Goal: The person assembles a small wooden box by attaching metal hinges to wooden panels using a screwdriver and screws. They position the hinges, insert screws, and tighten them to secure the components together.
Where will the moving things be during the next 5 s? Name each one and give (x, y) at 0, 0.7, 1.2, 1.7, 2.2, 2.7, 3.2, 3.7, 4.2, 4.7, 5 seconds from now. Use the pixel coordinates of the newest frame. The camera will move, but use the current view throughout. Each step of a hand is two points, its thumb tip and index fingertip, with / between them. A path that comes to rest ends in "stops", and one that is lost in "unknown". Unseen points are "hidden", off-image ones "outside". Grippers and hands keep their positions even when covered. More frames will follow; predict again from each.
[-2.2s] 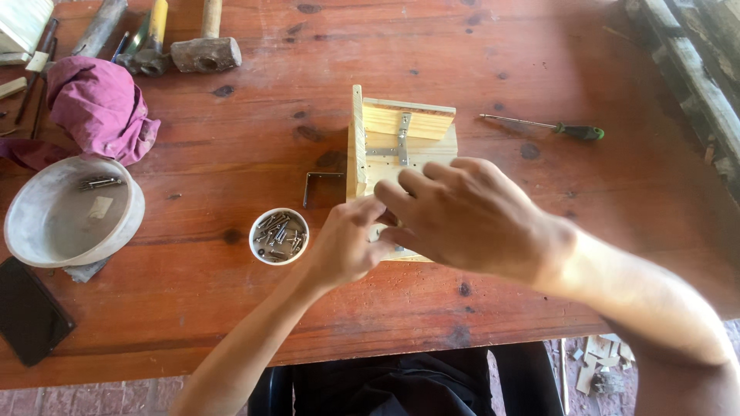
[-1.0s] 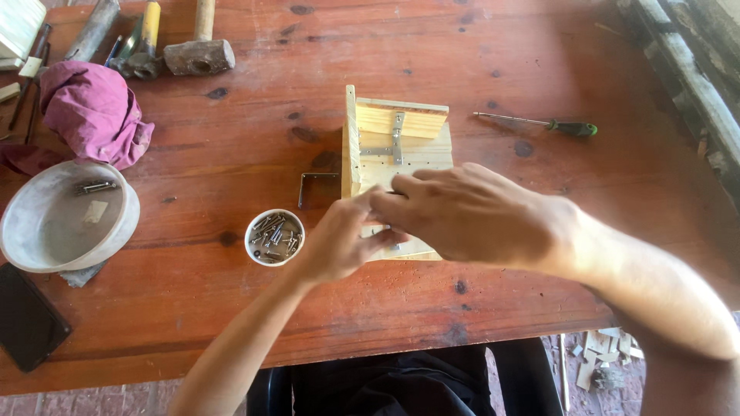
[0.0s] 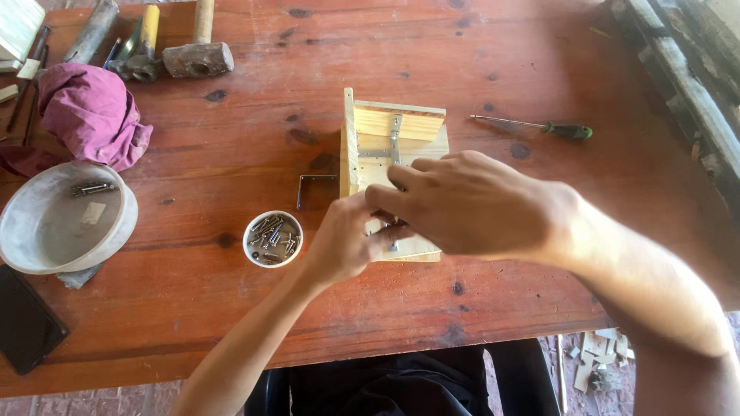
thin wooden panel: (405, 245) (400, 247) (404, 246) (400, 250) (380, 255) (394, 254) (407, 248) (411, 248) (405, 250) stops
left hand: (409, 235)/(403, 224) (407, 237)/(413, 232) (407, 237)/(401, 232) (401, 234)/(393, 223) (401, 237)/(394, 225) (395, 242)/(390, 246) (406, 236)/(404, 227) (410, 232)/(401, 219) (407, 234)/(400, 220) (403, 234)/(408, 231) (405, 238)/(387, 207)
right hand: (408, 226)/(382, 210) (418, 215)/(350, 210) (379, 212)/(400, 213) (381, 217)/(401, 198) (392, 237)/(361, 210) (395, 220)/(357, 218) (406, 218)/(407, 214) (397, 209)/(420, 186) (392, 228)/(378, 204) (399, 220)/(388, 225) (377, 219)/(410, 194)

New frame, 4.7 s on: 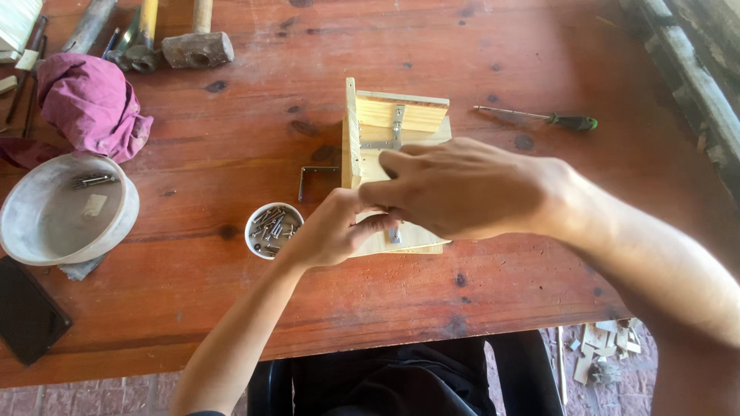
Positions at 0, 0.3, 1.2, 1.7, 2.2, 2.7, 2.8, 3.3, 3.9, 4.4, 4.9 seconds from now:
black and yellow screwdriver: hidden hidden hidden (397, 207) (397, 207) (396, 208) (396, 208) (446, 193) (453, 184) (435, 192) (428, 190)
metal L-bracket: (393, 232) (395, 234) (394, 230) (393, 228) (392, 227) (392, 225) (394, 231) (392, 213) (390, 210) (388, 219) (388, 218)
left hand: (403, 222)/(408, 219) (406, 226)/(388, 195) (404, 223)/(403, 218) (395, 219)/(402, 208) (406, 231)/(402, 202) (409, 231)/(411, 194) (402, 227)/(408, 214) (394, 244)/(399, 227) (395, 232)/(389, 232) (290, 232)/(286, 223) (384, 215)/(387, 190)
right hand: (400, 207)/(389, 212) (377, 206)/(411, 181) (424, 194)/(397, 209) (415, 184)/(394, 194) (407, 202)/(394, 188) (400, 201)/(399, 182) (408, 204)/(392, 190) (443, 187)/(465, 174) (469, 156)/(466, 159) (447, 184)/(442, 173) (439, 188)/(433, 172)

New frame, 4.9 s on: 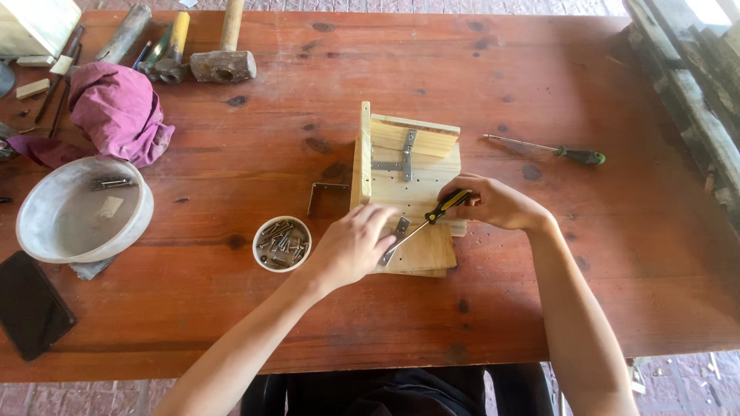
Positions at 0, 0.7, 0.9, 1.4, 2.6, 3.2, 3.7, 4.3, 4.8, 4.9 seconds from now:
thin wooden panel: (409, 248) (409, 248) (409, 248) (409, 248) (396, 256) (402, 269) (513, 254) (534, 220) (539, 224) (539, 224)
thin wooden panel: (422, 273) (422, 273) (422, 273) (422, 273) (398, 276) (401, 291) (505, 267) (515, 226) (522, 245) (522, 245)
metal L-bracket: (394, 240) (325, 214) (332, 193) (324, 190) (314, 189) stops
left hand: (391, 237)/(395, 212) (321, 209)/(328, 204) (315, 199)/(322, 194) (313, 192)/(315, 188) (374, 286)/(394, 230) (379, 299)/(402, 244) (418, 283)/(434, 241) (417, 276)/(423, 258) (373, 208)/(375, 188) (373, 206)/(372, 188)
right hand: (446, 214)/(441, 197) (440, 219)/(436, 201) (440, 218)/(437, 202) (442, 219)/(434, 202) (411, 291)/(409, 236) (412, 304)/(414, 253) (498, 303)/(536, 256) (507, 244)/(560, 210) (411, 238)/(410, 209) (407, 237)/(403, 211)

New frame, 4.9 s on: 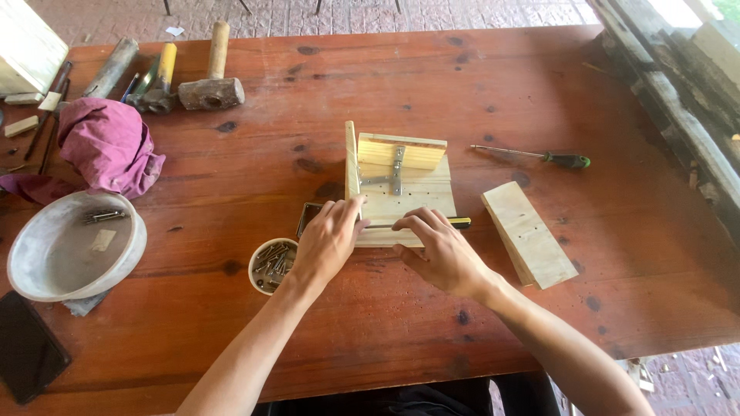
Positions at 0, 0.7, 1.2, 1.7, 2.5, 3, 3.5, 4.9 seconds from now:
black and yellow screwdriver: (405, 224) (405, 224) (405, 224) (405, 224) (425, 221) (426, 226) (389, 232) (385, 239)
thick wooden panel with metal bracket: (351, 171) (392, 238) (387, 279) (384, 285) (395, 271) (392, 272) (391, 274) (391, 279)
left hand: (366, 223)/(364, 205) (430, 321)/(419, 288) (382, 283)/(376, 252) (382, 271)/(379, 251) (379, 265)/(374, 264) (381, 260)/(384, 241) (389, 256)/(389, 241) (385, 249)/(381, 253)
right hand: (401, 252)/(395, 227) (407, 222)/(394, 227) (395, 262)/(392, 257) (386, 266)/(390, 262) (453, 236)/(454, 215) (419, 229)/(435, 210) (383, 244)/(394, 223) (372, 240)/(393, 230)

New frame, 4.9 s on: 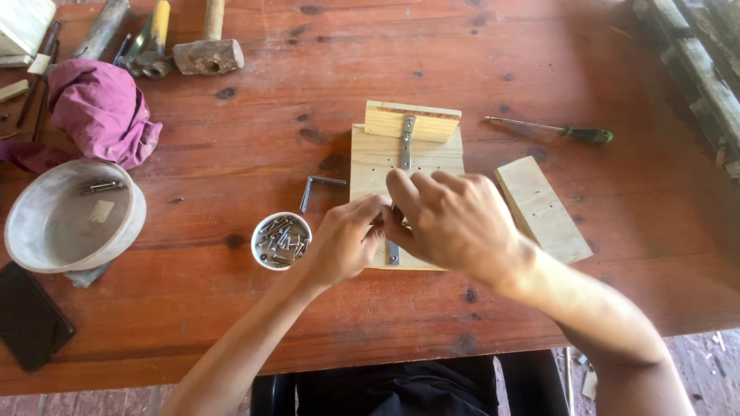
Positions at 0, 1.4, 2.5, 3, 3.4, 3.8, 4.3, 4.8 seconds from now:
left hand: (393, 224)/(390, 228) (394, 234)/(383, 231) (395, 229)/(391, 228) (397, 232)/(402, 225) (408, 240)/(392, 216) (409, 240)/(398, 205) (408, 239)/(393, 215) (405, 247)/(385, 217)
right hand: (381, 214)/(404, 204) (366, 225)/(394, 211) (418, 226)/(378, 208) (425, 225)/(385, 207) (421, 223)/(412, 210) (391, 241)/(401, 200) (405, 216)/(409, 205) (407, 229)/(410, 205)

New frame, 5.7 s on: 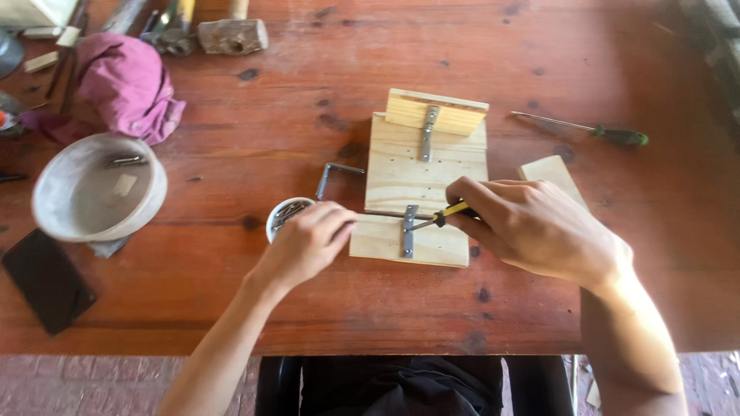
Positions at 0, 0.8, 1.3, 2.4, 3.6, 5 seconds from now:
black and yellow screwdriver: (442, 217) (426, 232) (432, 225) (424, 231) hidden (431, 227)
left hand: (354, 229)/(356, 222) (409, 247)/(414, 228) (429, 246)/(427, 229) (416, 246)/(419, 242) (425, 256)/(418, 228) (424, 255)/(423, 240)
right hand: (453, 222)/(463, 208) (415, 239)/(437, 222) (420, 234)/(445, 226) (396, 221)/(438, 226) (403, 223)/(417, 228) (446, 241)/(400, 222)

